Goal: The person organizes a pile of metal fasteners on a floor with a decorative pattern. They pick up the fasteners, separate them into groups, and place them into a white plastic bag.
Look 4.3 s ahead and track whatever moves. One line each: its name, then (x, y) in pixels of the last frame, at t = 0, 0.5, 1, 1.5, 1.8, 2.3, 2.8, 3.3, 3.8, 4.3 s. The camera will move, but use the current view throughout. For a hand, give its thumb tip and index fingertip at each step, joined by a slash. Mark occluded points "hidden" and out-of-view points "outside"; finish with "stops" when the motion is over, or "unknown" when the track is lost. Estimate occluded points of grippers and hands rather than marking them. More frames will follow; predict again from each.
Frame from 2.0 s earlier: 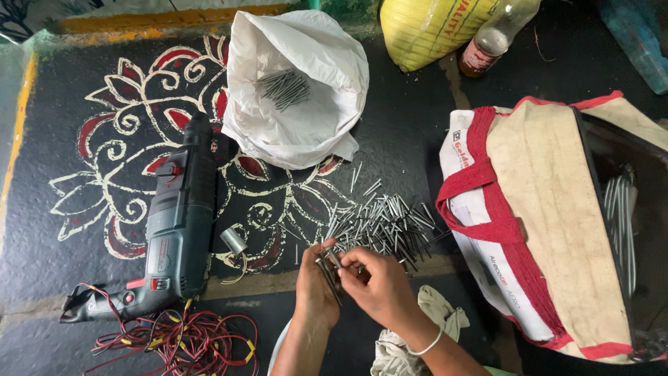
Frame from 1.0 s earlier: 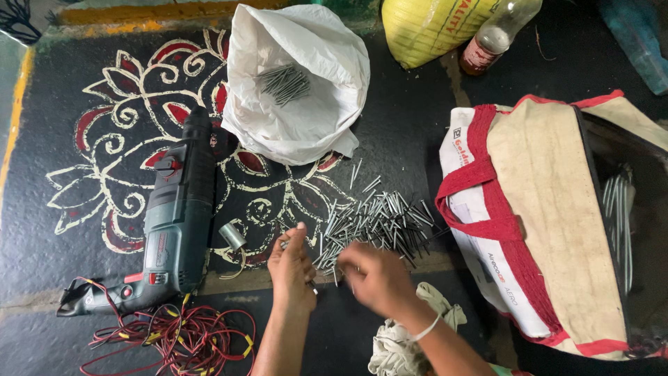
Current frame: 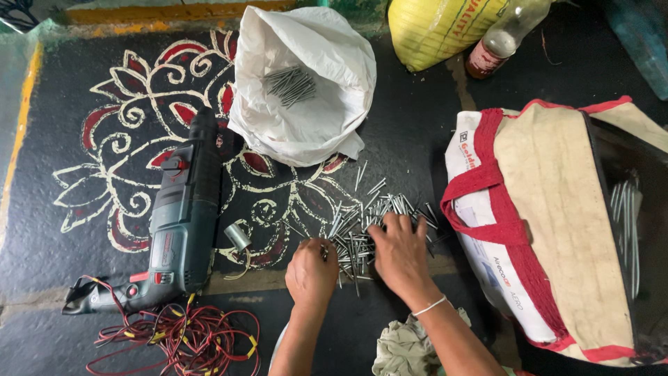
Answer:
bunch of long dark screws: (323, 254) (326, 252) (340, 256) (341, 256) (328, 258) (309, 256) (314, 259) (314, 258) hidden hidden
left hand: (329, 244)/(324, 244) (334, 248)/(329, 248) (359, 250)/(357, 249) (313, 231)/(340, 228) (312, 232)/(332, 233) (302, 230)/(313, 229) (297, 230)/(307, 231) (297, 230)/(309, 224) (306, 222)/(312, 235) (302, 222)/(310, 243)
right hand: (381, 243)/(374, 231) (380, 240)/(369, 227) (372, 231)/(365, 231) (352, 260)/(350, 246) (402, 224)/(404, 213) (376, 258)/(354, 245) (391, 252)/(373, 227) (397, 234)/(386, 218) (396, 233)/(391, 228) (429, 209)/(431, 199)

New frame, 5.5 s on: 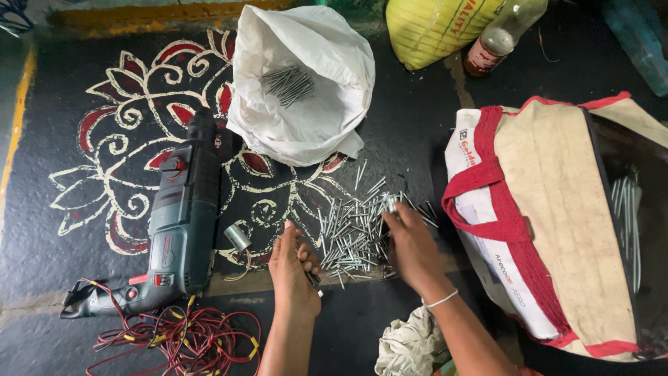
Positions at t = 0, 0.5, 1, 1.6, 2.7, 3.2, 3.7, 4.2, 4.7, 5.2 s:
bunch of long dark screws: (307, 268) (306, 266) (309, 266) (336, 258) (347, 267) (302, 268) (306, 266) (305, 260) (313, 255) (325, 96)
left hand: (286, 225)/(297, 236) (286, 225)/(295, 235) (289, 225)/(298, 234) (311, 226)/(332, 222) (329, 236)/(346, 236) (276, 224)/(298, 239) (279, 224)/(300, 236) (281, 226)/(296, 229) (295, 229)/(300, 228) (333, 106)/(331, 87)
right hand: (397, 238)/(384, 213) (421, 237)/(405, 230) (401, 239)/(385, 226) (391, 241)/(390, 238) (377, 241)/(370, 228) (403, 296)/(407, 287) (374, 266)/(376, 263) (397, 220)/(419, 195) (372, 237)/(373, 213) (430, 199)/(428, 187)

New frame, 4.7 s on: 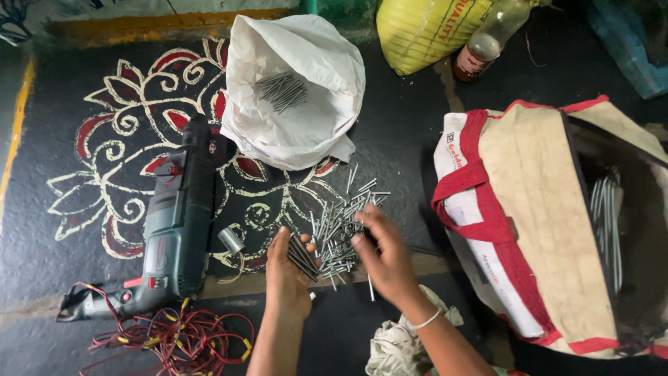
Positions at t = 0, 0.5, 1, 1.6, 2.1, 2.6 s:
bunch of long dark screws: (302, 257) (317, 106) (291, 103) stops
left hand: (285, 232)/(290, 231) (324, 115)/(322, 97) (314, 149)/(309, 116) (333, 263)/(330, 244) (313, 241)/(321, 230) (308, 236)/(318, 230)
right hand: (357, 240)/(359, 217) (412, 204)/(411, 192) (414, 207)/(411, 199) (362, 254)/(367, 253) (343, 258)/(344, 260) (354, 253)/(342, 238)

